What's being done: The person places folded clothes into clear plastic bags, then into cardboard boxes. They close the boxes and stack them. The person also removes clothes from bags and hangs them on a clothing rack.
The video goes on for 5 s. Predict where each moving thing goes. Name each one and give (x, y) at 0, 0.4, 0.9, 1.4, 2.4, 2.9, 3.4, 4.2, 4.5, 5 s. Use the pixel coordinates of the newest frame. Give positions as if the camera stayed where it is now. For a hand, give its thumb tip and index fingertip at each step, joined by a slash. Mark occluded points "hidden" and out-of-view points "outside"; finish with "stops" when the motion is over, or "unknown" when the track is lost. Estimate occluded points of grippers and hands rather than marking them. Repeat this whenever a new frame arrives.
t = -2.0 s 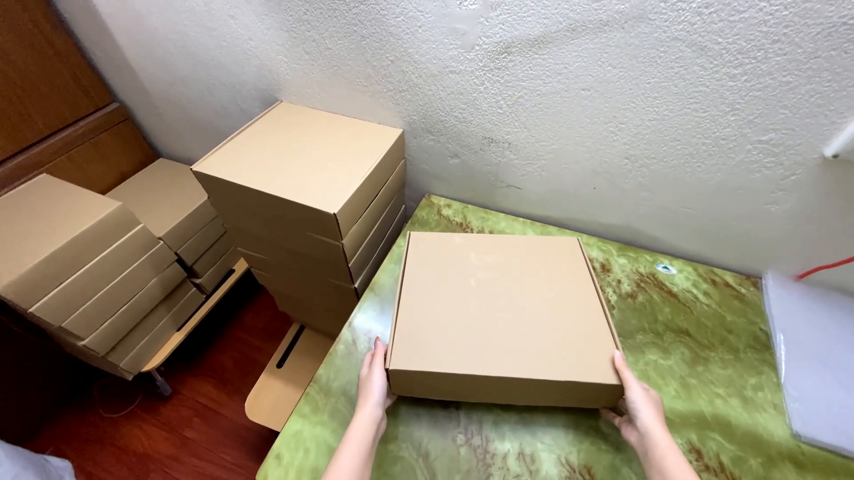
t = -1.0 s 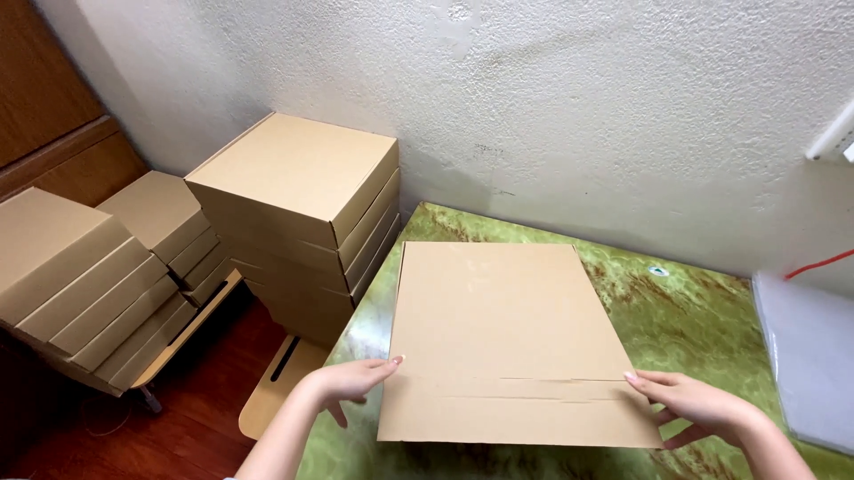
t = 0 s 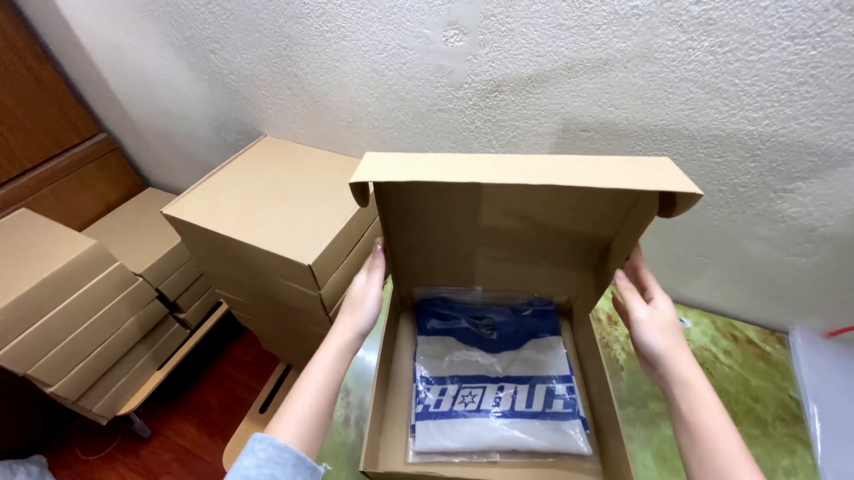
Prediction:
brown cardboard box with hinged lid: (500, 313) (501, 296) (498, 291) (503, 298) (505, 312) stops
clear plastic zip bag: (494, 376) (494, 376) (494, 376) (501, 387) (540, 382) (540, 390) (479, 386) (477, 405) stops
blue and white striped shirt: (494, 377) (494, 377) (494, 377) (504, 390) (549, 402) (552, 404) (514, 399) (501, 414) stops
left hand: (381, 242)/(384, 236) (419, 261)/(396, 253) (432, 353)/(422, 349) (425, 374)/(446, 388) (491, 403)/(479, 396) (483, 402)/(477, 420) (384, 405)/(377, 424) (321, 453)/(347, 464) (347, 453)/(345, 475) (372, 428)/(363, 459)
right hand: (614, 267)/(632, 247) (577, 269)/(619, 228) (578, 352)/(600, 320) (609, 413)/(617, 374) (571, 369)/(563, 366) (580, 376)/(571, 367) (495, 387)/(489, 373) outside (352, 471)/outside (394, 471)/outside

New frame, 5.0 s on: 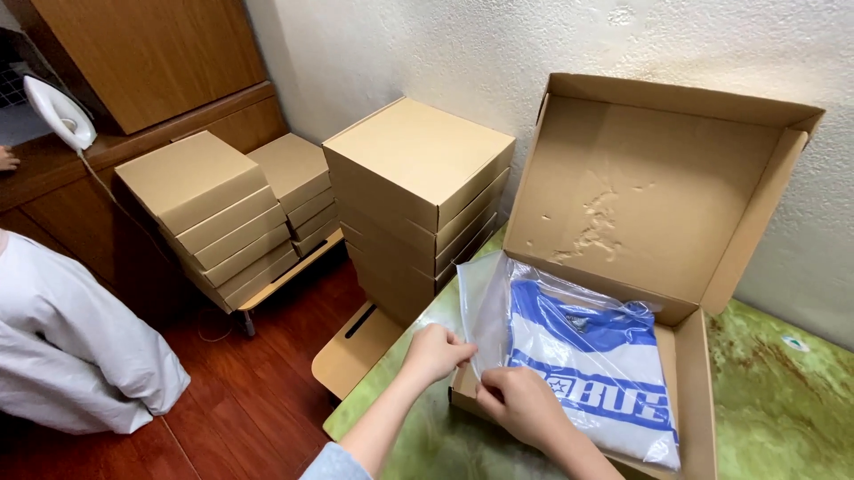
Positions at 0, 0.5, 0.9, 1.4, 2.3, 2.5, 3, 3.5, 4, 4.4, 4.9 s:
clear plastic zip bag: (568, 360) (586, 352) (597, 347) (598, 351) (600, 356) (597, 357) (584, 348) (585, 352) (552, 351) (550, 360) (536, 341)
blue and white striped shirt: (590, 371) (600, 367) (607, 367) (605, 368) (604, 371) (601, 371) (604, 370) (605, 367) (582, 373) (577, 381) (562, 362)
left hand: (471, 349)/(462, 369) (515, 307)/(509, 324) (486, 243)/(484, 258) (514, 255)/(520, 256) (525, 312)/(508, 268) (526, 313)/(517, 290) (490, 303)/(511, 302) (464, 308)/(473, 297) (520, 346)/(500, 353) (527, 359)/(521, 361) (516, 332)/(513, 326)
right hand: (483, 389)/(505, 405) (566, 408)/(599, 431) (602, 451)/(641, 471) (600, 460)/outside (592, 437)/(611, 471) (580, 403)/(600, 437) (584, 353)/(583, 365) (556, 362)/(560, 374) (642, 369)/(643, 357) (651, 374)/(665, 378) (647, 373)/(637, 384)

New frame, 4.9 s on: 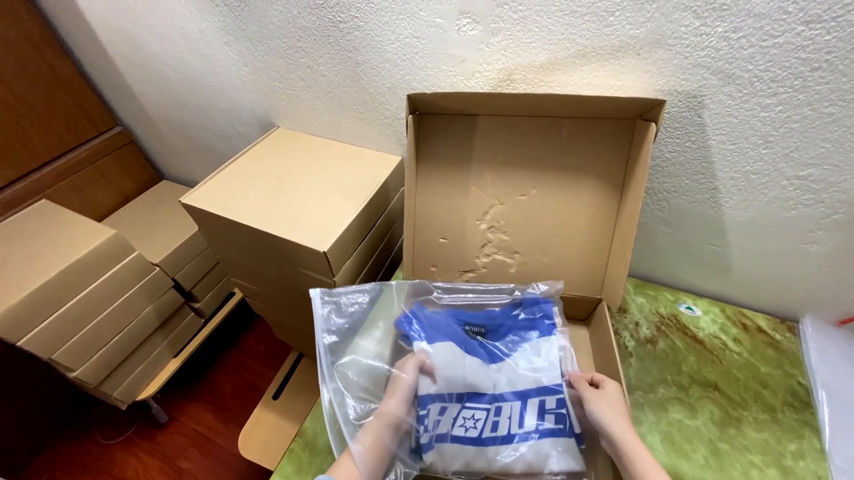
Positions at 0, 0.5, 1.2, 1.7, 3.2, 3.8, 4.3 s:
clear plastic zip bag: (454, 381) (513, 379) (626, 392) (587, 405) hidden hidden hidden
blue and white striped shirt: (488, 389) (461, 375) (340, 383) (299, 470) hidden hidden hidden
left hand: (432, 376)/(429, 369) (377, 346)/(357, 349) (281, 372)/(259, 381) (188, 428)/(191, 404) unknown
right hand: (571, 374)/(565, 386) (680, 360)/(677, 370) (746, 385)/(793, 359) (355, 414)/(351, 363) unknown

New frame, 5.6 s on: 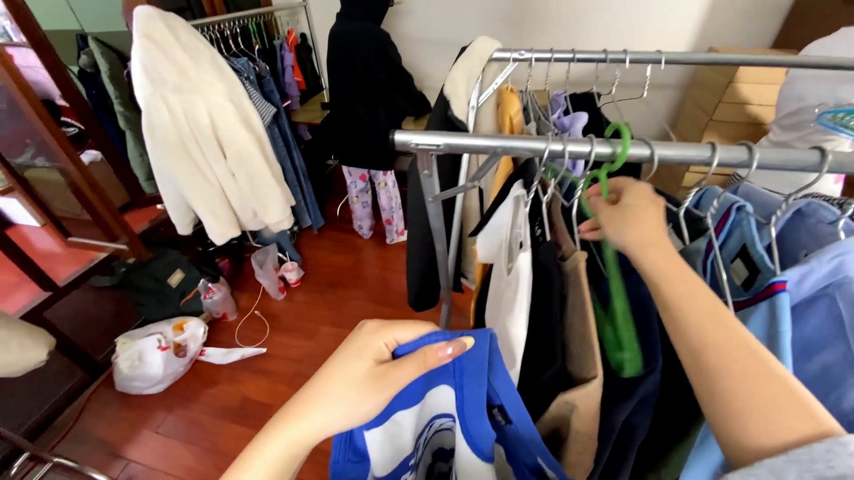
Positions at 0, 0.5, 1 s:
blue and white striped shirt: (438, 421) (399, 440) (396, 467)
green plastic hanger: (612, 260) (691, 327) (709, 364)
left hand: (461, 345)/(436, 379) (412, 318)/(440, 308) (419, 330)/(446, 347)
right hand: (592, 197)/(585, 198) (713, 236)/(688, 246) outside/(831, 329)

